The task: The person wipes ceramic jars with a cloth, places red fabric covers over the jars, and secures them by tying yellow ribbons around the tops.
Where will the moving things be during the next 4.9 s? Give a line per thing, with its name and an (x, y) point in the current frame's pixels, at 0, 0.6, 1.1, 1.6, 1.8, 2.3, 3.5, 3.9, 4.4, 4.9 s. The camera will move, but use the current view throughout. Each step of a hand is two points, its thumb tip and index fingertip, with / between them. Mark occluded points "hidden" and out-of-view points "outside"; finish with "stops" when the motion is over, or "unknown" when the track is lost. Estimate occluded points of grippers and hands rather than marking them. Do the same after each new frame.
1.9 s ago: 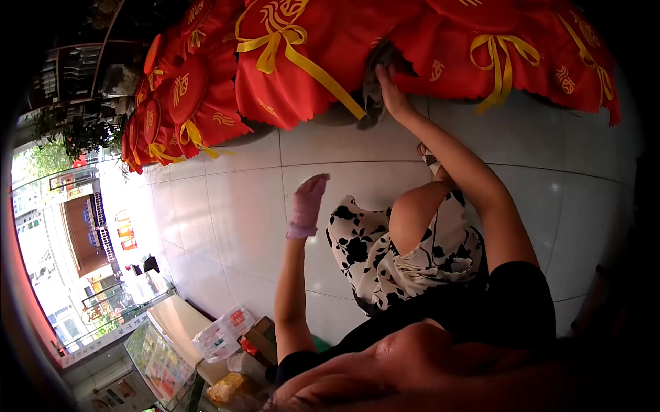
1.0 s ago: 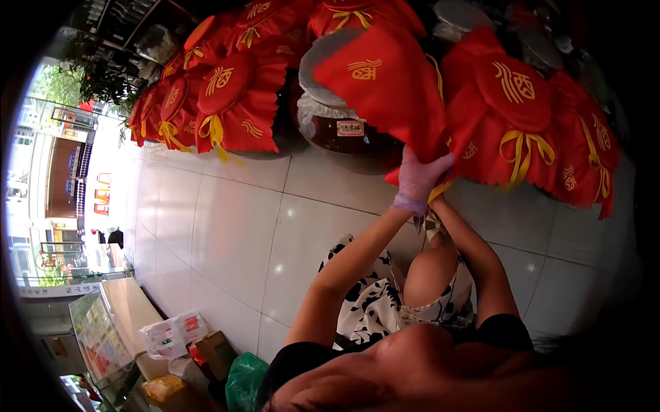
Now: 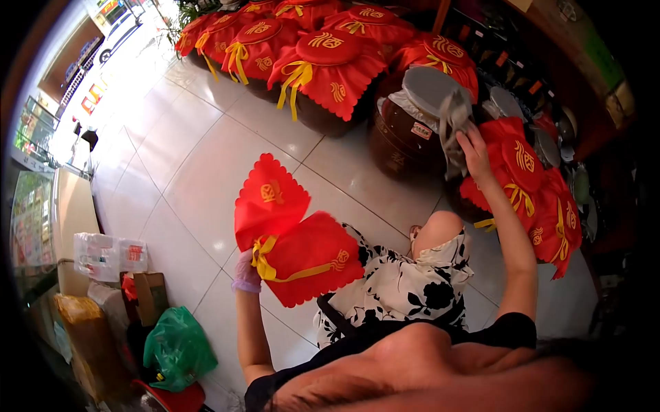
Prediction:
gray wiping cloth: (454, 129) (363, 98) (467, 118) (390, 90) hidden hidden (531, 143) (521, 86) (503, 104) (503, 104)
red fabric jar cover: (294, 239) (304, 195) (328, 133) (328, 99) (321, 105) (293, 114) (367, 88) (366, 66) (450, 25) (438, 97)
yellow ribbon: (270, 262) (306, 197) (333, 126) (334, 91) (320, 112) (295, 131) (325, 90) (309, 61) (457, 4) (526, 117)
left hand: (256, 249)/(263, 240) (286, 193)/(291, 188) (300, 138)/(304, 135) (307, 103)/(307, 99) (301, 112)/(301, 109) (282, 102)/(288, 99) (340, 53)/(352, 54) (334, 18)/(349, 26) outside (404, 57)/(411, 68)
right hand: (455, 138)/(451, 129) (383, 78)/(386, 76) (470, 97)/(470, 101) (394, 67)/(395, 71) (390, 77)/(393, 79) (378, 69)/(383, 71) (556, 100)/(554, 106) (529, 68)/(537, 69) (480, 1)/outside (558, 129)/(554, 125)

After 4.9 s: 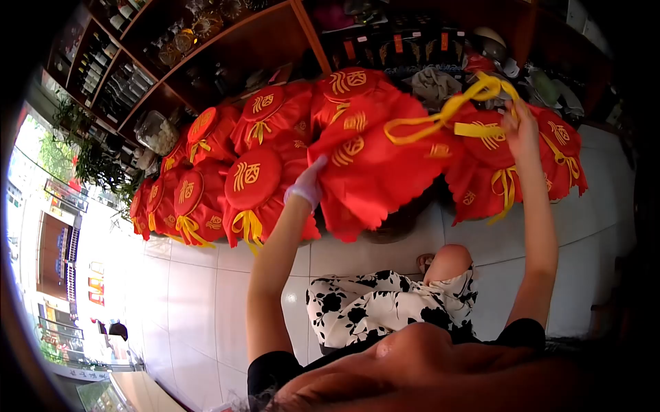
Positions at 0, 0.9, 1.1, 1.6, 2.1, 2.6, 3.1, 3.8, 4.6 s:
red fabric jar cover: (376, 160) (357, 101) (372, 127) (382, 175) (395, 176) (376, 170) stops
yellow ribbon: (469, 103) (469, 119) (491, 130) (472, 189) (491, 197) (423, 165) (366, 239) (352, 221) (326, 222)
left hand: (318, 153)/(332, 153) (269, 97)/(278, 94) (296, 137)/(299, 142) (321, 188)/(314, 190) (360, 160)/(355, 145) (354, 174)/(366, 173) (362, 212)/(378, 216) (316, 225)/(317, 212) (301, 241)/(307, 234)
right hand: (512, 102)/(504, 98) (473, 85)/(473, 81) (469, 133)/(471, 125) (457, 200)/(459, 195) (489, 211)/(488, 212) (423, 209)/(420, 177) (389, 215)/(384, 207) (412, 214)/(402, 196) (397, 135)/(397, 139)

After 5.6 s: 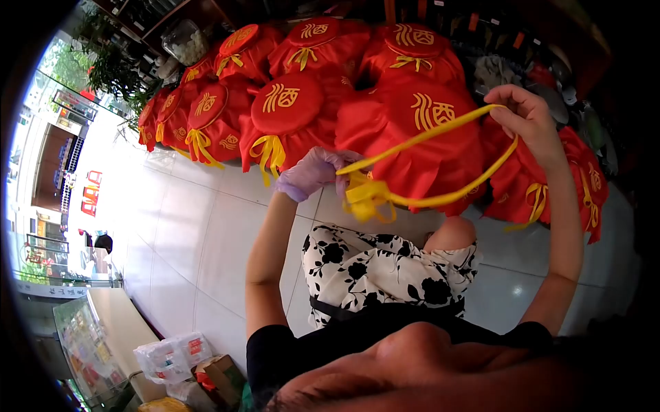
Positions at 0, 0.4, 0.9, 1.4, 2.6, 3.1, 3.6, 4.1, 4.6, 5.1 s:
yellow ribbon: (397, 180) (382, 162) (404, 134) (413, 191) (420, 107) (417, 117) (428, 148) (426, 161) (427, 171) (417, 182)
left hand: (342, 178)/(335, 183) (326, 179)/(323, 173) (352, 185)/(365, 157) (352, 197)/(355, 168) (384, 106)/(382, 107) (386, 112)/(380, 113) (398, 135)/(398, 135) (401, 144)/(386, 126) (411, 175)/(400, 155) (439, 192)/(435, 177)
right hand: (495, 109)/(489, 100) (500, 99)/(495, 93) (537, 60)/(527, 61) (385, 48)/(409, 61) (469, 97)/(466, 93) (475, 111)/(465, 101) (489, 141)/(495, 134) (470, 166)/(475, 163) (493, 175)/(499, 166) (504, 158)/(504, 153)

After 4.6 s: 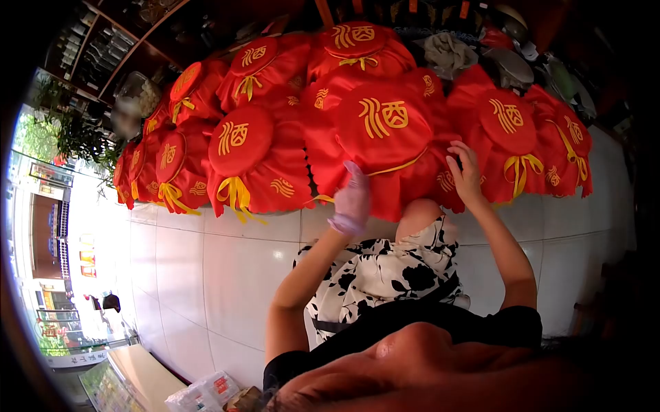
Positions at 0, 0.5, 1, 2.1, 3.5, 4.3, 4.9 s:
yellow ribbon: (382, 171) (374, 184) (365, 173) (388, 181) (388, 181) (387, 191) (392, 186)
left hand: (365, 181)/(351, 164) (397, 189)/(390, 176) (390, 185)/(382, 173) (336, 175)/(313, 143) (365, 162)/(328, 128) (385, 178)/(378, 180) (380, 181)/(380, 188)
right hand: (448, 158)/(453, 148) (455, 138)/(456, 133) (424, 92)/(424, 90) (425, 181)/(433, 163) (411, 159)/(431, 121) (393, 187)/(392, 180) (393, 178)/(389, 182)

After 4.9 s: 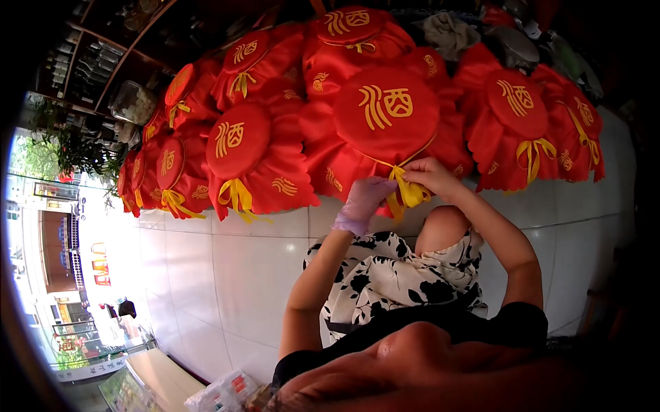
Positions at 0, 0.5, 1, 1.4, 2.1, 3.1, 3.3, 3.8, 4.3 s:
left hand: (390, 180)/(391, 186) (377, 187)/(372, 194) (385, 163)/(386, 172) (382, 167)/(383, 175) (387, 164)/(389, 180) (395, 166)/(392, 170) (383, 199)/(390, 198) (350, 251)/(352, 248) (367, 187)/(367, 174)
right hand: (405, 175)/(401, 178) (425, 170)/(423, 168) (402, 167)/(404, 160) (395, 169)/(399, 165) (396, 176)/(394, 176) (405, 177)/(402, 171) (403, 175)/(400, 169) (424, 166)/(420, 157) (453, 142)/(453, 127)

